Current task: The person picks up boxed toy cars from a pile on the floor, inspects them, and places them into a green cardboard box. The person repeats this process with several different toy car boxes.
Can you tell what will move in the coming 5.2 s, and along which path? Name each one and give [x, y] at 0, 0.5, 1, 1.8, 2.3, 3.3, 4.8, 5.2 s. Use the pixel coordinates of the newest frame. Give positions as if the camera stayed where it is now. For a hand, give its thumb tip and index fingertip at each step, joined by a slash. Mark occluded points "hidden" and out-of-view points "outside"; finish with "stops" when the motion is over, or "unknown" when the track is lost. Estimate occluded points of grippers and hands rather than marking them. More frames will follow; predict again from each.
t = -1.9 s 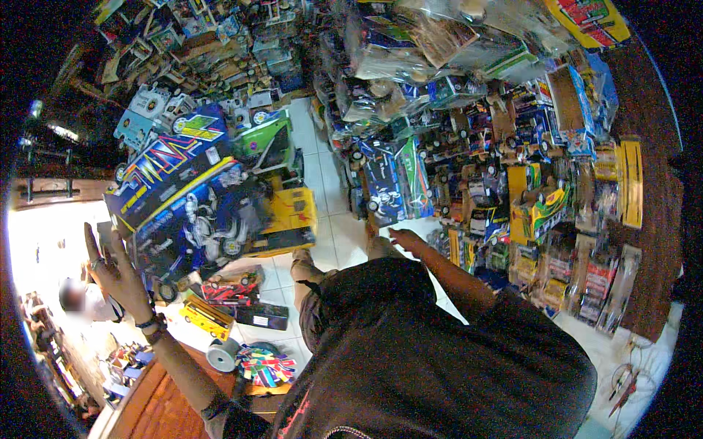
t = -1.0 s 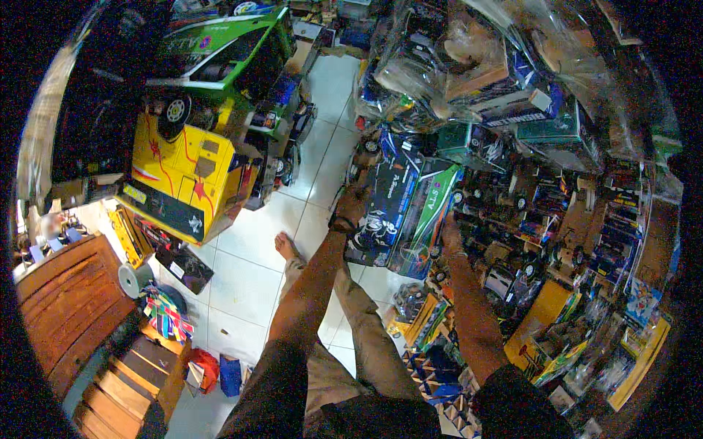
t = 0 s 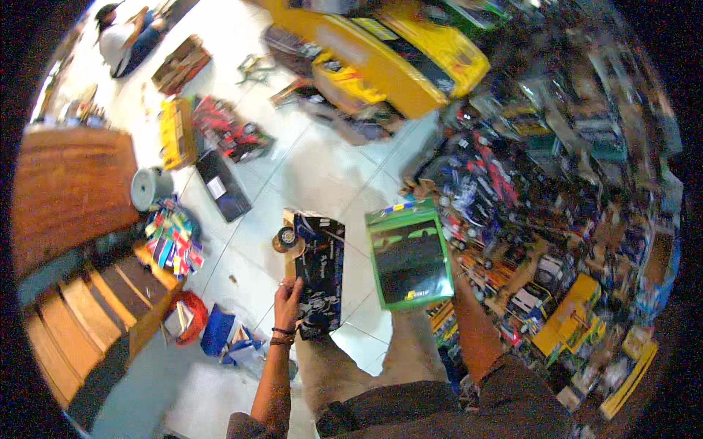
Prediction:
dark blue toy bus with white figure artwork: [316, 274] [277, 288] [283, 285] [310, 291] [308, 298] [303, 300] [292, 289] [305, 279]
green ALS toy bus: [410, 255] [328, 253] [313, 225] [276, 215] [276, 215] hidden hidden hidden
purple and black toy bus: [456, 192] [456, 192] [456, 192] [456, 192] [431, 182] [263, 208] stops
left hand: [300, 282]/[302, 282] [269, 301]/[274, 302] [277, 301]/[276, 302] [302, 299]/[305, 302] [300, 310]/[302, 312] [298, 312]/[301, 315] [287, 299]/[287, 301] [295, 293]/[291, 288]
right hand: [440, 231]/[428, 232] [335, 231]/[334, 238] [320, 203]/[324, 204] [397, 161]/[381, 166] [440, 203]/[427, 199] [287, 222]/[292, 223] [322, 240]/[331, 241] [346, 235]/[355, 234]

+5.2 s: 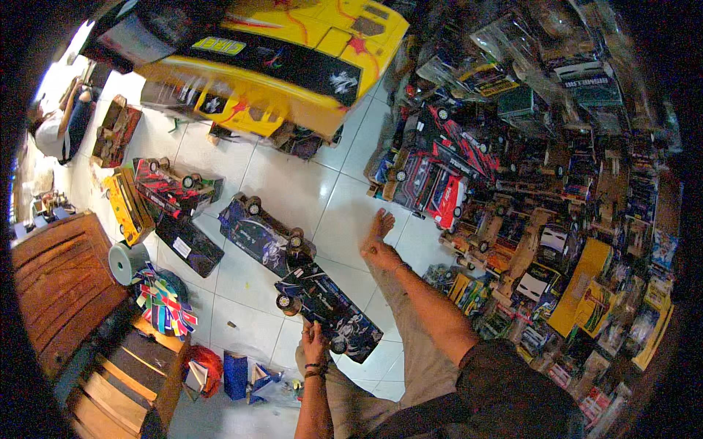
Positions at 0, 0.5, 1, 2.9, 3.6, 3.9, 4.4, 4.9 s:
dark blue toy bus with white figure artwork: [330, 311] [353, 288] [359, 291] [256, 271] [266, 268] stops
black toy bus with red streaks: [459, 143] [442, 145] [453, 155] hidden hidden hidden hidden hidden
left hand: [322, 327]/[314, 322] [342, 302]/[340, 303] [349, 302]/[348, 305] [252, 286]/[255, 280] [265, 290]/[257, 278] [265, 286]/[255, 275] [257, 297]/[262, 289] [284, 319]/[286, 318]
right hand: [363, 252]/[372, 249] [457, 143]/[468, 136] [460, 154]/[464, 148] [308, 232]/[317, 235] [339, 253]/[344, 258] [314, 243]/[313, 241] [312, 234]/[316, 242] [326, 230]/[327, 241]

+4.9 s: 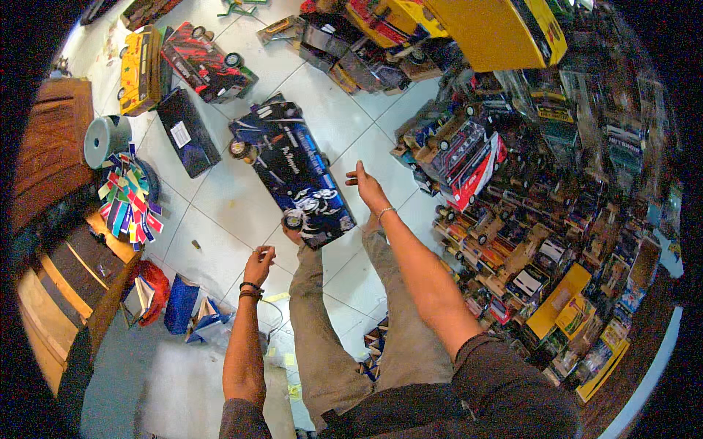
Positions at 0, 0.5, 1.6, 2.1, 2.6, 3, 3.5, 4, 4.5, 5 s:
black toy bus with grey pattern: [457, 151] [457, 151] [460, 155] [408, 215] [355, 207] stops
red and white AGRA toy bus: [480, 173] [480, 173] [480, 175] [445, 219] [404, 211] [398, 207] stops
blue toy bus with yellow stripes: hidden hidden [440, 155] [440, 155] [440, 155] [440, 155] [441, 154] [439, 144] [430, 149] [420, 149]
left hand: [272, 248]/[271, 249] [332, 274]/[332, 269] [451, 153]/[449, 147] [393, 228]/[392, 220] [339, 213]/[335, 209] [337, 202]/[337, 197] [343, 182]/[337, 179] [360, 168]/[354, 164] [411, 167]/[399, 151] [404, 147]/[404, 148]
right hand: [359, 164]/[348, 178] [421, 202]/[411, 209] [491, 186]/[481, 193] [464, 220]/[454, 222] [415, 206]/[410, 208] [410, 199]/[402, 202] [459, 196]/[451, 182] [453, 181]/[450, 168] [434, 196]/[444, 197] [425, 202]/[446, 210]

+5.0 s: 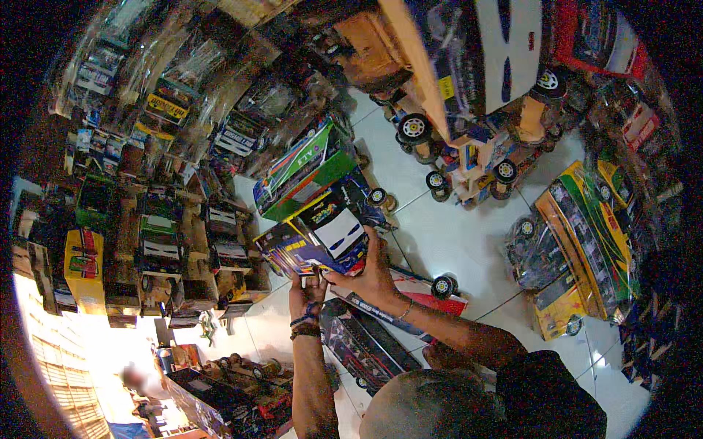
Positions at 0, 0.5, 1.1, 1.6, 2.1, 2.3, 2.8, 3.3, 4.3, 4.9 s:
blue toy bus with yellow stripes: [315, 238] [309, 213] [305, 219] [290, 246] [296, 242] [303, 227] stops
left hand: [291, 271]/[302, 266] [296, 230]/[312, 229] [282, 244]/[292, 236] [309, 305]/[311, 301] [305, 283]/[304, 278] [318, 256]/[322, 254] [326, 257]/[321, 259] [312, 251]/[305, 247] [308, 253]/[302, 248] [330, 270]/[324, 268]
right hand: [331, 276]/[369, 224] [336, 190]/[337, 190] [313, 185]/[324, 191] [330, 185]/[343, 189] [354, 185]/[368, 175] [375, 186]/[385, 182] [392, 219]/[400, 206] [383, 210]/[394, 199] [384, 213]/[390, 197] [395, 203]/[398, 203]

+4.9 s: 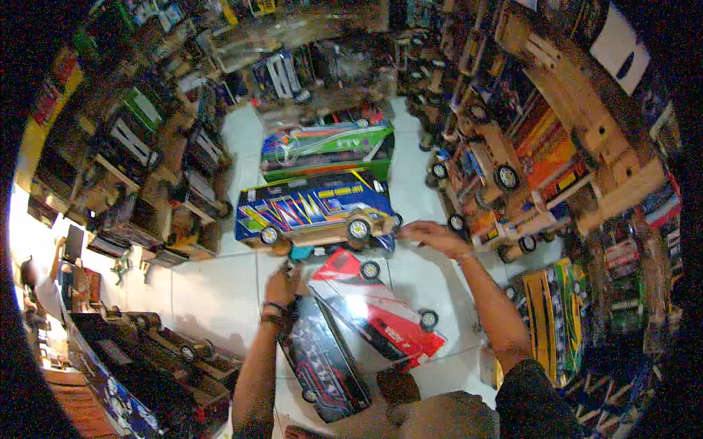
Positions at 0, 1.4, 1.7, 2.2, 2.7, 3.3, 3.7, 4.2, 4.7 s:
dark blue toy bus with white figure artwork: [121, 379] [121, 379] [121, 379] [121, 379] [121, 379] [121, 379] [121, 379] [142, 361] [129, 370]
black toy bus with red streaks: [192, 390] [192, 390] [192, 390] [192, 390] [192, 390] [192, 390] [192, 390] [192, 390] [155, 388]
green ALS toy bus: [327, 151] [250, 151] [264, 251] [154, 242] hidden outside outside outside outside
left hand: [300, 270]/[290, 265] [296, 272]/[284, 265] [232, 336]/[228, 301] [170, 360]/[103, 318] unknown
right hand: [408, 230]/[402, 230] [355, 152]/[320, 171] [363, 274]/[342, 270] [393, 317]/[373, 291] [373, 392]/[348, 369] [280, 363]/[254, 331] [148, 401]/[109, 337] [132, 338]/[163, 339] [129, 350]/[140, 342]

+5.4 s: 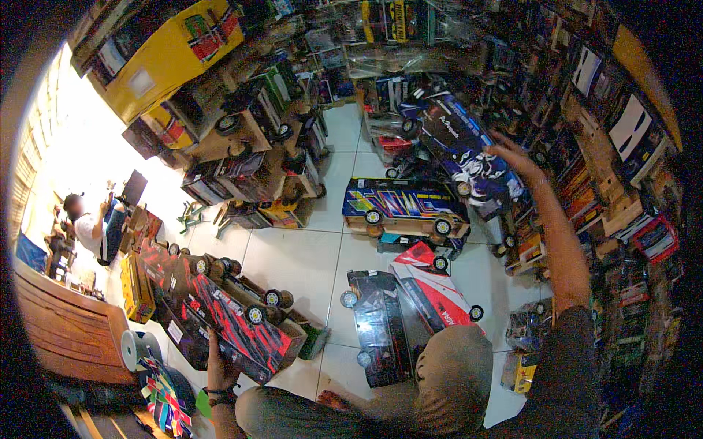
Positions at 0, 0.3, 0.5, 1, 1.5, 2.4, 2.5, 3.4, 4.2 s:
dark blue toy bus with white figure artwork: [464, 151] [442, 136] [430, 143] [430, 153] [427, 159] [446, 176] stops
purple and black toy bus: [264, 302] [264, 302] [264, 302] [264, 302] [264, 302] [264, 302] [264, 302] [264, 302] [255, 315]
black toy bus with red streaks: [234, 327] [234, 326] [236, 331] [228, 332] [239, 329] [243, 331] [240, 333] [324, 248] [469, 174]
blue toy bus with yellow stripes: [404, 206] [404, 206] [404, 206] [404, 206] [404, 206] [411, 199] [416, 200] [461, 225] [461, 225]
left hand: [209, 330]/[230, 321] [207, 333]/[227, 324] [204, 337]/[223, 331] [195, 341]/[212, 334] [203, 336]/[220, 327] [207, 332]/[224, 320] [209, 335]/[225, 322] [313, 329]/[238, 247] [245, 290]/[208, 300]
right hand: [486, 145]/[488, 132] [458, 161]/[450, 116] [441, 170]/[423, 135] [445, 185]/[433, 164] [463, 161]/[472, 168] [420, 218]/[414, 172] [431, 223]/[423, 177] [352, 315]/[341, 241] [481, 141]/[473, 136]

